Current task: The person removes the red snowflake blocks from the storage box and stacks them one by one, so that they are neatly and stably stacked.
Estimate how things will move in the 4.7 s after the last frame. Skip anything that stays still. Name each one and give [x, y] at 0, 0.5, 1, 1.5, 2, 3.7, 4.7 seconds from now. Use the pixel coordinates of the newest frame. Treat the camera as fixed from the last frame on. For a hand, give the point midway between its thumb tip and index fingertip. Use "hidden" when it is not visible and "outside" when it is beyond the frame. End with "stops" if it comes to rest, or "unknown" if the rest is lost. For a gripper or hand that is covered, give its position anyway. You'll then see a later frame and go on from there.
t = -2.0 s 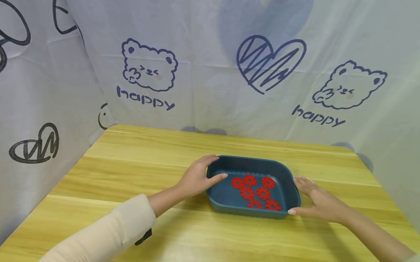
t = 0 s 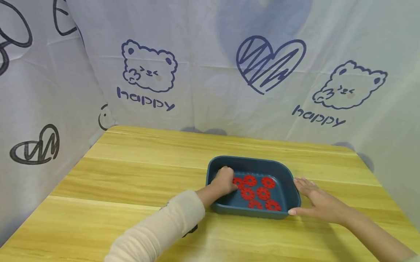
red snowflake block: [238, 183] [242, 175] [236, 173] [222, 174] [207, 175] [176, 186] hidden
left hand: [231, 184] [238, 173] [231, 172] [218, 173] [202, 175] [174, 185] [203, 159]

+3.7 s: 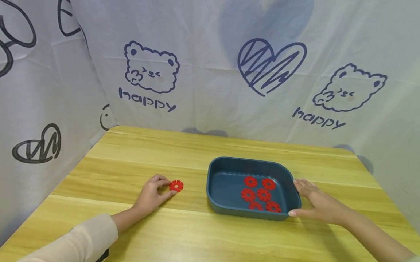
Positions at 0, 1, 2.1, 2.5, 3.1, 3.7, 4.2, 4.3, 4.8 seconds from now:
left hand: [175, 186] [204, 160] [241, 160] [249, 166] [244, 179] [243, 182] stops

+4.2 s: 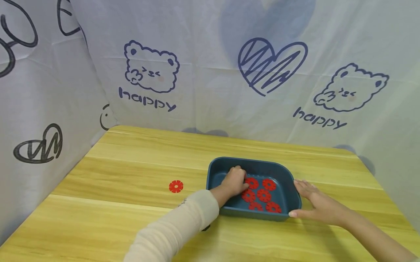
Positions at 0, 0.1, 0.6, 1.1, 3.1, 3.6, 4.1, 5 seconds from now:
red snowflake block: [251, 183] [251, 183] [250, 182] [248, 174] [188, 177] [179, 183] [176, 186] [176, 186]
left hand: [243, 181] [243, 181] [241, 181] [243, 172] [185, 176] [176, 183] [173, 185] [171, 184]

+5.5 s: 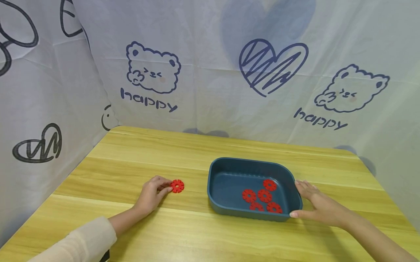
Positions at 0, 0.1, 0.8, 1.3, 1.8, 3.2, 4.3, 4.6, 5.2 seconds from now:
left hand: [173, 183] [173, 183] [173, 184] [173, 184] [174, 169] [243, 170] [246, 190] stops

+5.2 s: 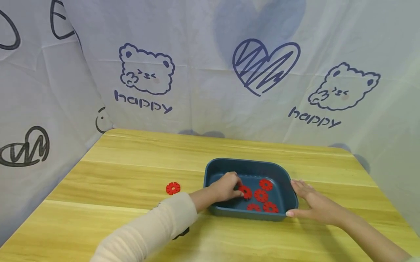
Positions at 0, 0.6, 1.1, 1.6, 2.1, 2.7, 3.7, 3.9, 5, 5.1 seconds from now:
red snowflake block: [245, 192] [241, 186] [230, 183] [215, 179] [200, 178] [176, 184] [173, 187] stops
left hand: [240, 188] [235, 183] [224, 181] [210, 177] [196, 178] [174, 184] [171, 187] [171, 187] [172, 178] [174, 174]

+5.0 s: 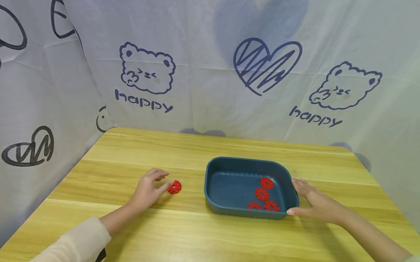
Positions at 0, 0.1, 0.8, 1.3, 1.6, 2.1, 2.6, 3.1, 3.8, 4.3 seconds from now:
left hand: [173, 178] [175, 173] [205, 164] [227, 167] [240, 170] [259, 175] [264, 182] [258, 189] [254, 193] [252, 193]

